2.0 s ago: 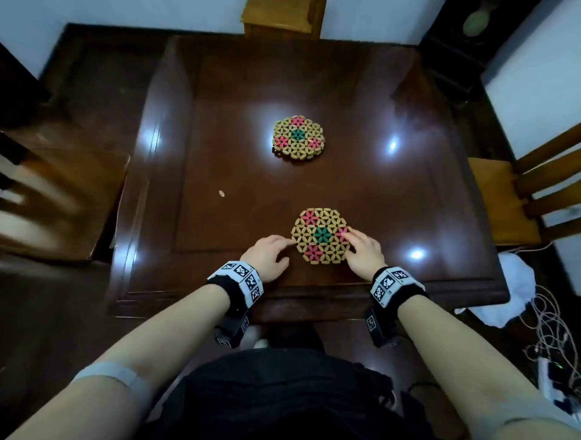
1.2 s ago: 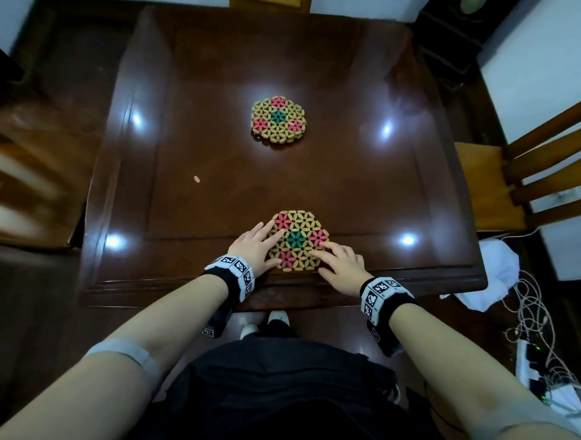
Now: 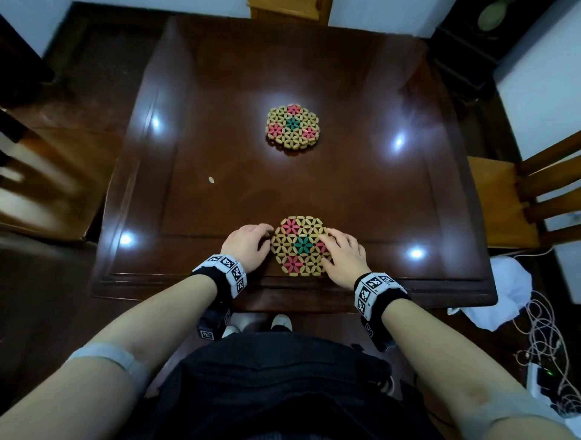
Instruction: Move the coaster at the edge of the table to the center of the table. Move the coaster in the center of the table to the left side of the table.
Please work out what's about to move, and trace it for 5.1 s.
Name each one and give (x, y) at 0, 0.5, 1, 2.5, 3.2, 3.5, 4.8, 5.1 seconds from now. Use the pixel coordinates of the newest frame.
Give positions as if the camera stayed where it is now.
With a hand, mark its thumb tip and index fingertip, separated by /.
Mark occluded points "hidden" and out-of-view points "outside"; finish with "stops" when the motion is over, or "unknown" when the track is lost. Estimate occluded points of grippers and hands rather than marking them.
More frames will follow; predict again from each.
woven coaster with green center and pink flowers: (292, 125) (292, 125) (292, 125) (293, 123) (218, 133) (175, 146) (180, 119) (178, 122)
left hand: (271, 239)/(273, 227) (187, 223)/(196, 224) (103, 218)/(115, 223) (277, 124)/(280, 109) (213, 121)/(223, 109) (170, 123)/(185, 118) (170, 110)/(195, 115) (167, 113)/(191, 119)
right hand: (324, 257)/(318, 235) (235, 228)/(228, 226) (146, 235)/(145, 228) (297, 133)/(310, 144) (221, 148)/(217, 148) (172, 165)/(185, 168) (167, 135)/(184, 130) (163, 136)/(180, 135)

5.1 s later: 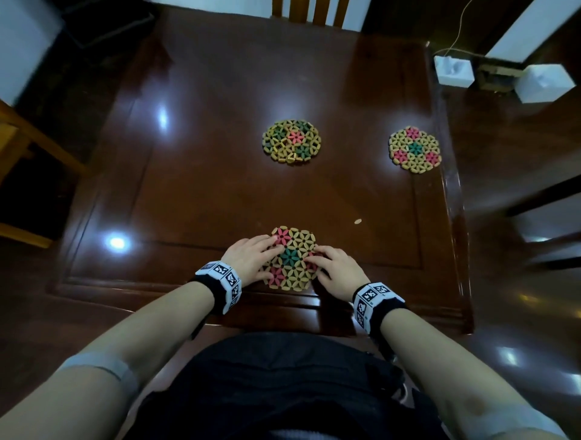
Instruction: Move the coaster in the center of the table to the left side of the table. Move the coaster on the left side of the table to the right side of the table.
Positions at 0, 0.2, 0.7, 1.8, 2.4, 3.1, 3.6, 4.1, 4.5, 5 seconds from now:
woven coaster with green center and pink flowers: (290, 258) (290, 258) (288, 260) (288, 261) (279, 260) (273, 261) stops
woven coaster with pink center and green flowers: (292, 141) (292, 141) (292, 141) (292, 141) (292, 141) (292, 141) (292, 141) (292, 141) (293, 138) (315, 125)
left hand: (274, 272)/(285, 242) (273, 273)/(284, 242) (272, 275)/(282, 244) (271, 252)/(275, 226) (259, 268)/(269, 237) (252, 270)/(263, 238) (249, 227)/(254, 215) (267, 152)/(255, 140) (280, 154)/(272, 135) (267, 144)/(259, 135)
right hand: (317, 268)/(306, 255) (318, 270)/(306, 256) (320, 274)/(304, 257) (327, 245)/(316, 228) (301, 271)/(296, 242) (295, 272)/(289, 242) (299, 257)/(291, 235) (310, 171)/(315, 167) (307, 135)/(314, 144) (318, 123)/(318, 121)

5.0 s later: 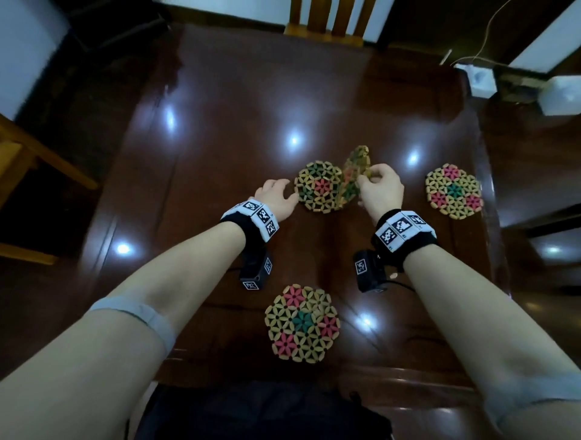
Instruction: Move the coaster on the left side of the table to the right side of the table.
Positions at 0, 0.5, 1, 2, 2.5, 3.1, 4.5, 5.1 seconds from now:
woven coaster with pink center and green flowers: (353, 176) (171, 228) (112, 233) (101, 176) (167, 159) (186, 154) (171, 149) (172, 144)
left hand: (297, 193)/(287, 179) (142, 224)/(152, 231) (88, 231)/(85, 231) (78, 180)/(88, 176) (121, 127)/(131, 133) (170, 142)/(194, 137) (159, 136)/(185, 141) (160, 131)/(189, 134)
right hand: (359, 177)/(358, 173) (179, 241)/(174, 234) (125, 242)/(137, 238) (89, 192)/(120, 175) (157, 170)/(186, 165) (168, 168)/(198, 164) (147, 156)/(175, 159) (145, 148)/(175, 154)

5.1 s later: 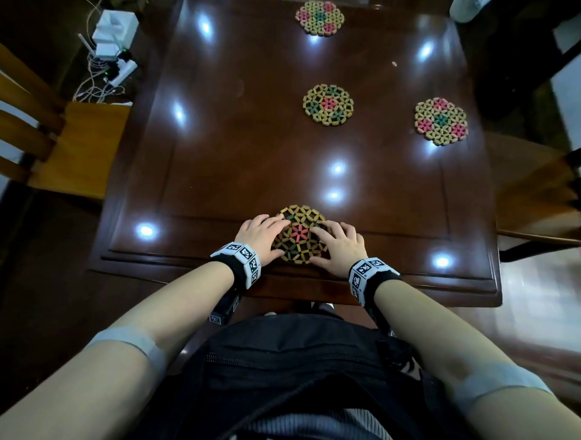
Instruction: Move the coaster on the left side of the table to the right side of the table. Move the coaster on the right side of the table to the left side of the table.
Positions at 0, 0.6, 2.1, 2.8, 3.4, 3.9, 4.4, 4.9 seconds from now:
woven coaster with pink center and green flowers: (328, 104) (328, 104) (319, 142) (271, 168) (163, 175) (150, 168) (123, 145) (167, 140)
left hand: (284, 249)/(287, 217) (286, 250)/(287, 218) (315, 143)/(292, 126) (253, 156)/(236, 139) (125, 173)/(132, 180) (108, 151)/(106, 167) (83, 112)/(79, 121) (141, 107)/(144, 107)
right hand: (310, 258)/(312, 228) (312, 258)/(313, 228) (325, 141)/(339, 122) (267, 159)/(276, 144) (146, 170)/(151, 161) (147, 160)/(147, 158) (107, 139)/(115, 137) (157, 135)/(158, 132)

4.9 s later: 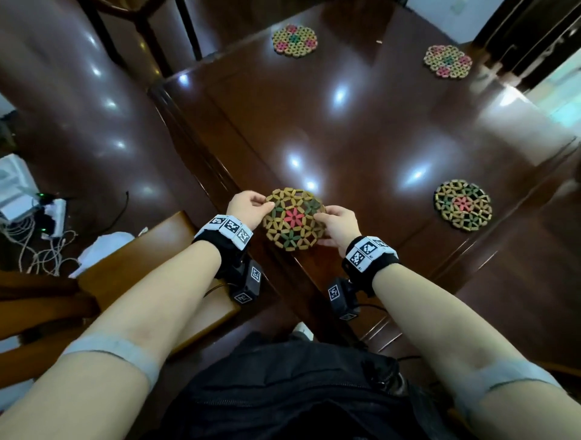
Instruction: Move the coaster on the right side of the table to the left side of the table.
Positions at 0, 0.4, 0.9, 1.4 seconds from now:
woven coaster with pink center and green flowers: (293, 219) (296, 185) (283, 177) (276, 175)
left hand: (273, 204)/(266, 203) (278, 171)/(276, 162) (278, 156)/(281, 147) (268, 170)/(274, 154)
right hand: (315, 215)/(312, 212) (317, 191)/(320, 184) (310, 191)/(309, 186) (294, 194)/(295, 174)

